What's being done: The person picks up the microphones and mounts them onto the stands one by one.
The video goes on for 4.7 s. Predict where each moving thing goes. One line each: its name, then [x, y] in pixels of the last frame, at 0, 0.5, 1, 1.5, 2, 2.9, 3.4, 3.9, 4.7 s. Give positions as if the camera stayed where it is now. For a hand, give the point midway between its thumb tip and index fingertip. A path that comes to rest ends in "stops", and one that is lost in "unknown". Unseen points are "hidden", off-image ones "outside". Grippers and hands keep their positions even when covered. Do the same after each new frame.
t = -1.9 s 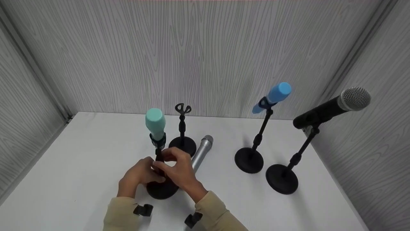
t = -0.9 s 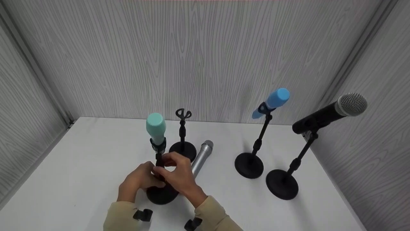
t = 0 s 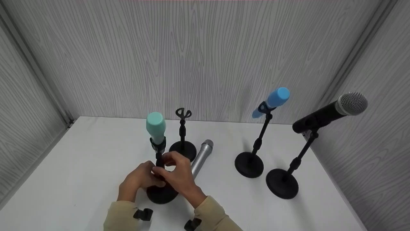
right hand: [154, 160] [155, 159] [154, 160] [154, 159] [156, 159] [155, 159] [155, 159] [156, 155] [155, 150]

